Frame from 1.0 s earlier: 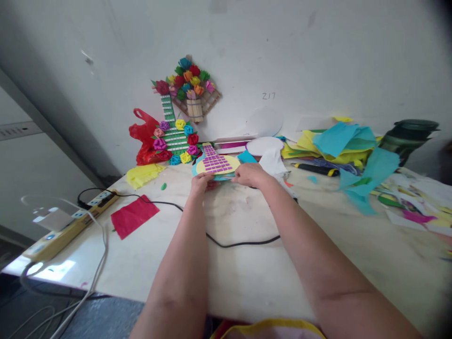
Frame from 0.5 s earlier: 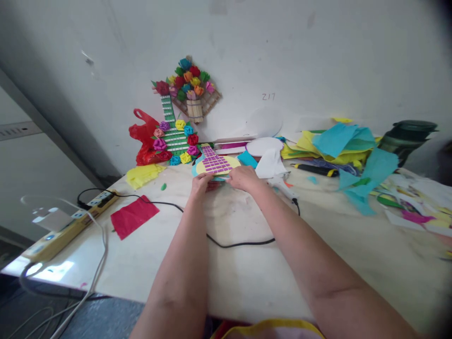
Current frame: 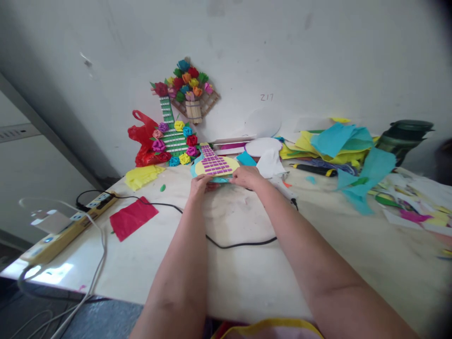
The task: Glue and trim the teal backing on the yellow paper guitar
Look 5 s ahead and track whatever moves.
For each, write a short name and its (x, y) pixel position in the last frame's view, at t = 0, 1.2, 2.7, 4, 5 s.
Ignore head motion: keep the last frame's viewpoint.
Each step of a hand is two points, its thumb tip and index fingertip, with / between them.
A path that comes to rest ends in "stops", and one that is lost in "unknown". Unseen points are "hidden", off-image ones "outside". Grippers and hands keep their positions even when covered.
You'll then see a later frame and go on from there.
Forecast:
black-handled scissors: hidden (247, 180) (238, 181) (233, 186) (247, 180)
right hand: (230, 180)/(235, 183) (228, 172)/(224, 173) (228, 179)/(228, 179) (222, 181)/(223, 181) (231, 179)/(238, 184)

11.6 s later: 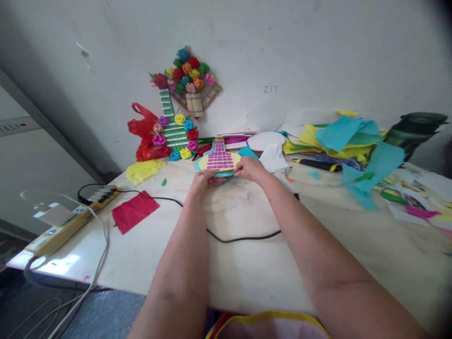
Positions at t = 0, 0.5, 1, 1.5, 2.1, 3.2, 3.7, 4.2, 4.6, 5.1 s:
black-handled scissors: (241, 169) (248, 166) (246, 178) (241, 184) (238, 183) (243, 168) stops
right hand: (236, 174)/(234, 172) (244, 173)/(242, 171) (225, 171)/(227, 161) (223, 173)/(227, 164) (224, 173)/(224, 168) (233, 174)/(234, 173) stops

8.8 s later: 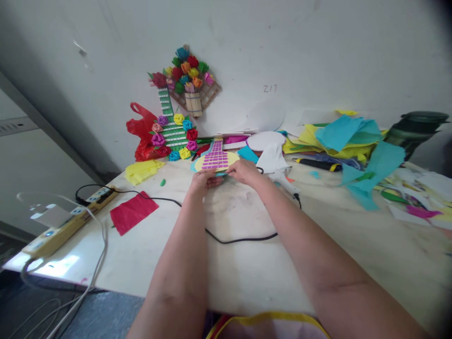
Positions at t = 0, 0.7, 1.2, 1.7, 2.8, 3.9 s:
black-handled scissors: (244, 170) (244, 171) (246, 171) (253, 184) (242, 191) (242, 191)
white hot glue gun: (281, 179) (281, 179) (281, 179) hidden (273, 172) (284, 159)
right hand: (230, 174)/(227, 173) (231, 176)/(228, 174) (234, 173)/(232, 172) (241, 184)/(236, 183) (264, 169)/(263, 164) (281, 168)/(285, 163)

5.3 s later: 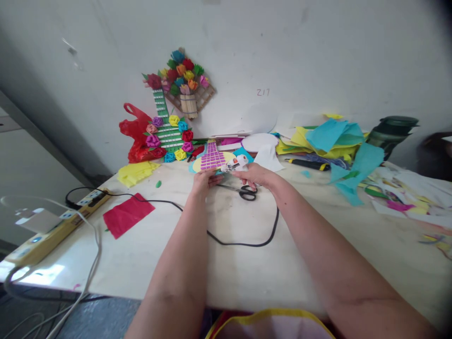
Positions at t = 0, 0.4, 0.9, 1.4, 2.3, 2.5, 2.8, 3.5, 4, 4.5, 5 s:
white hot glue gun: (239, 164) (240, 163) (242, 162) (242, 161) (246, 160) (245, 159) (245, 160) (249, 158) (249, 157) (247, 157) (254, 165)
right hand: (230, 173)/(240, 178) (230, 173)/(243, 178) (234, 173)/(246, 177) (234, 172)/(238, 174) (238, 169)/(250, 176) (238, 169)/(250, 175) (237, 169)/(249, 174) (241, 167)/(253, 172) (242, 166)/(252, 172) (241, 164)/(252, 172) (255, 173)/(258, 167)

